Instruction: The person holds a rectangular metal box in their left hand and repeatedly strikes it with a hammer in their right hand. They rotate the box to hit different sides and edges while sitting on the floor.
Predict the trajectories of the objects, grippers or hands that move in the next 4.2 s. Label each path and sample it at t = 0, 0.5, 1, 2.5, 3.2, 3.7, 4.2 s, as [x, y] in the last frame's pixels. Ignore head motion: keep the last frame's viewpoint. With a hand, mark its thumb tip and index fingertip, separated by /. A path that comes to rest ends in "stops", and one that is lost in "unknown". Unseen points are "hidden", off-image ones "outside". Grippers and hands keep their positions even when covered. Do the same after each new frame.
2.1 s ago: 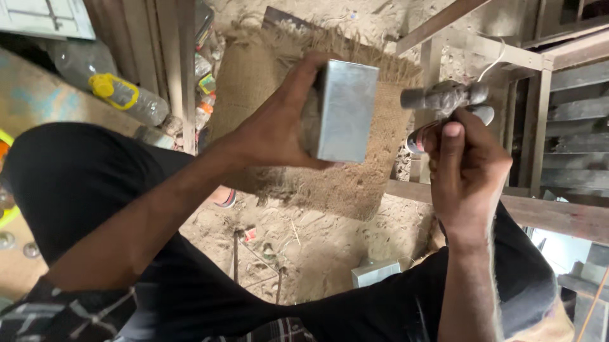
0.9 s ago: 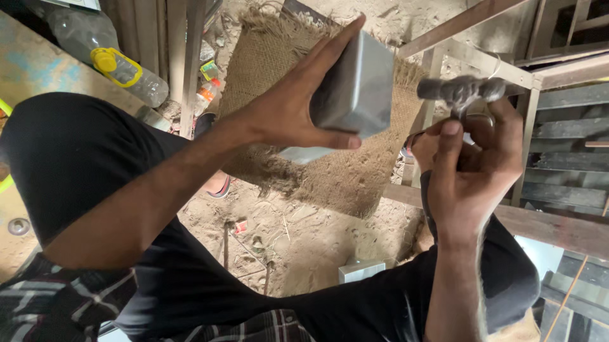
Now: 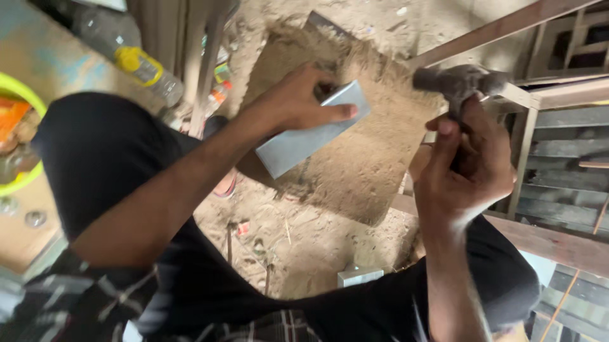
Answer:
rectangular metal box: [312, 130] [311, 137] [309, 131] [296, 113] [302, 115] [296, 118] [299, 120]
ball-peen hammer: [459, 97] [415, 90] [413, 85] [368, 100] [345, 108] stops
left hand: [351, 117]/[337, 85] [353, 117]/[331, 88] [351, 116]/[332, 84] [326, 57]/[314, 35] [327, 35]/[321, 53] [326, 41]/[322, 42] [327, 42]/[325, 46]
right hand: [440, 115]/[453, 101] [408, 111]/[401, 110] [428, 105]/[420, 94] [372, 112]/[377, 83] [339, 122]/[347, 102] [338, 120]/[347, 92] [342, 121]/[353, 93]

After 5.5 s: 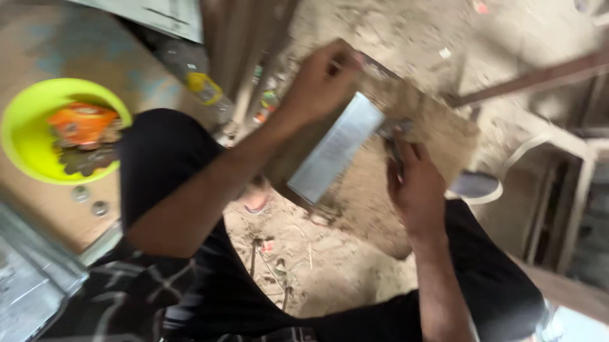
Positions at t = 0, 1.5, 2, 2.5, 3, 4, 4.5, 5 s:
rectangular metal box: [333, 148] [332, 139] [297, 120] [325, 109] [388, 106] [380, 98] [387, 99] [378, 98]
ball-peen hammer: [396, 139] [398, 140] [398, 140] [398, 140] [398, 141] [514, 144] [439, 125] [428, 134]
left hand: [362, 59]/[357, 65] [375, 73]/[373, 88] [350, 58]/[330, 66] [356, 41]/[350, 50] [380, 95]/[371, 76] [361, 99]/[364, 80] [377, 113]/[359, 64] [341, 105]/[354, 69]
right hand: [395, 159]/[398, 129] [382, 177]/[410, 137] [381, 176]/[409, 134] [391, 167]/[404, 168] [397, 163]/[404, 172] [471, 185]/[478, 161] [435, 182]/[446, 140] [432, 189]/[445, 157]

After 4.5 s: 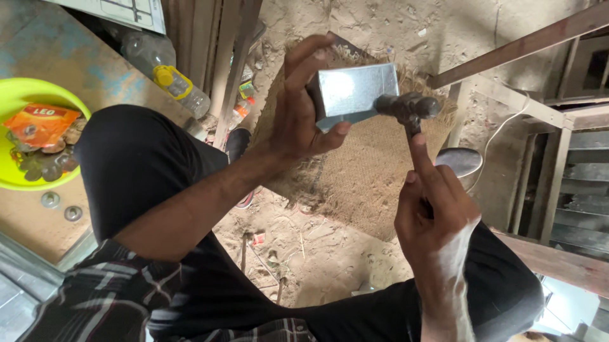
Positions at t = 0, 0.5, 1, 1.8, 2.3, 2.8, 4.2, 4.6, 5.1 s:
rectangular metal box: [355, 95] [350, 92] [351, 88] [336, 65] [332, 88] [349, 114] [369, 112] [375, 100] [374, 104]
ball-peen hammer: [410, 118] [399, 127] [354, 121] [443, 123] [439, 116] [423, 116] [459, 123] [455, 127] [517, 188]
left hand: [346, 109]/[323, 60] [314, 101]/[322, 64] [319, 97]/[324, 61] [322, 66]/outside [324, 53]/[308, 32] [354, 89]/[341, 51] [349, 137]/[384, 90] [361, 158]/[365, 65] [356, 157]/[366, 71]
right hand: [411, 175]/[418, 133] [408, 182]/[418, 150] [373, 185]/[379, 150] [428, 173]/[455, 141] [414, 146]/[427, 130] [408, 150]/[413, 133] [439, 159]/[439, 143] [444, 166]/[462, 140] [471, 198]/[480, 173]

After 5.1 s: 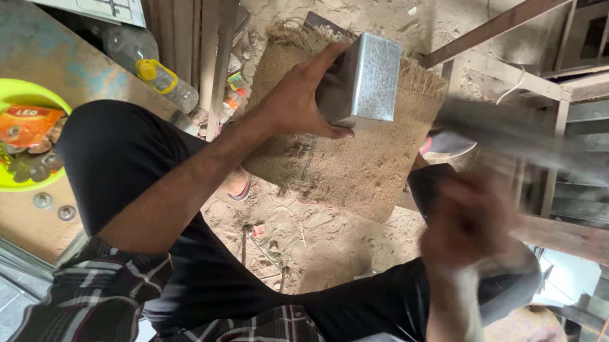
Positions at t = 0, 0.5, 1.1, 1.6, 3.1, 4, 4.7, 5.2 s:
rectangular metal box: [364, 83] [364, 90] [366, 83] [361, 83] [364, 93] [372, 100] [333, 115] [333, 115]
ball-peen hammer: [509, 157] [390, 128] [474, 157] [458, 122] outside [465, 109] [574, 81] [479, 44]
left hand: [348, 138]/[353, 49] [345, 137]/[353, 46] [342, 139]/[353, 46] [345, 136]/[357, 41] [343, 142]/[355, 55] [353, 147]/[368, 59] [343, 122]/[324, 100] [342, 120]/[330, 96]
right hand: [463, 171]/[471, 144] [424, 171]/[419, 140] [483, 183]/[499, 163] [464, 171]/[474, 144] [552, 85]/[592, 37] [456, 142]/[467, 116] [514, 139]/[549, 114] [452, 103]/[457, 70]

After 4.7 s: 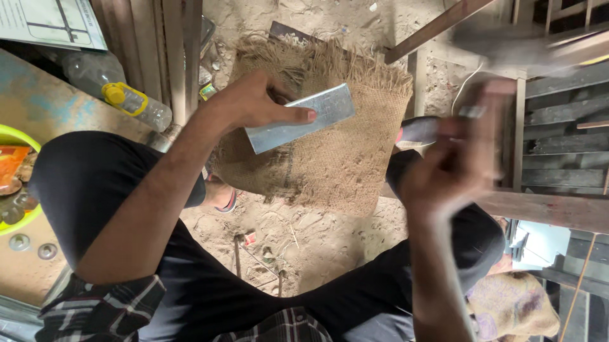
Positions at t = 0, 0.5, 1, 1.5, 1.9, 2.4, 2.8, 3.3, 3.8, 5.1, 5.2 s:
rectangular metal box: [301, 118] [301, 118] [301, 116] [307, 109] [312, 106] [323, 103] [315, 113] [277, 102] [277, 112] [278, 106] [280, 107]
ball-peen hammer: [509, 62] [424, 36] [359, 70] [384, 69] [387, 83] [391, 129] [395, 130] [370, 143] [372, 137] [411, 103] [403, 107]
left hand: [311, 123]/[291, 103] [310, 121]/[296, 100] [310, 119]/[301, 97] [312, 117]/[301, 88] [313, 114]/[298, 86] [323, 135]/[306, 97] [307, 93]/[318, 90] [298, 109]/[306, 92] [300, 109]/[303, 92] [297, 104]/[300, 90] [297, 104]/[301, 89]
right hand: [467, 121]/[492, 94] [408, 94]/[408, 62] [384, 114]/[379, 77] [396, 122]/[394, 88] [389, 132]/[395, 95] [396, 162]/[406, 139] [395, 169]/[406, 145] [379, 180]/[382, 150] [385, 174]/[386, 145] [406, 156]/[424, 127] [406, 162]/[420, 130]

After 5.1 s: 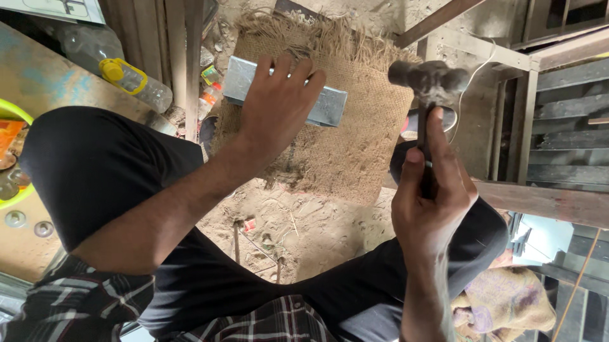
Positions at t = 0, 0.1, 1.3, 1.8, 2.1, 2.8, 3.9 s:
rectangular metal box: [285, 92] [286, 93] [296, 95] [301, 94] [298, 85] [340, 108] [335, 132]
ball-peen hammer: [426, 93] [417, 97] [368, 145] [281, 185] [353, 169] [340, 159] hidden
left hand: [305, 90]/[309, 76] [304, 90]/[309, 75] [294, 85]/[282, 55] [299, 86]/[292, 61] [246, 79]/[259, 28] [360, 138]/[346, 60] [381, 119]/[363, 110]
right hand: [418, 149]/[439, 119] [417, 156]/[434, 122] [379, 191]/[385, 159] [315, 216]/[297, 188] [363, 208]/[363, 182] [353, 198]/[349, 163] [345, 185]/[343, 152]

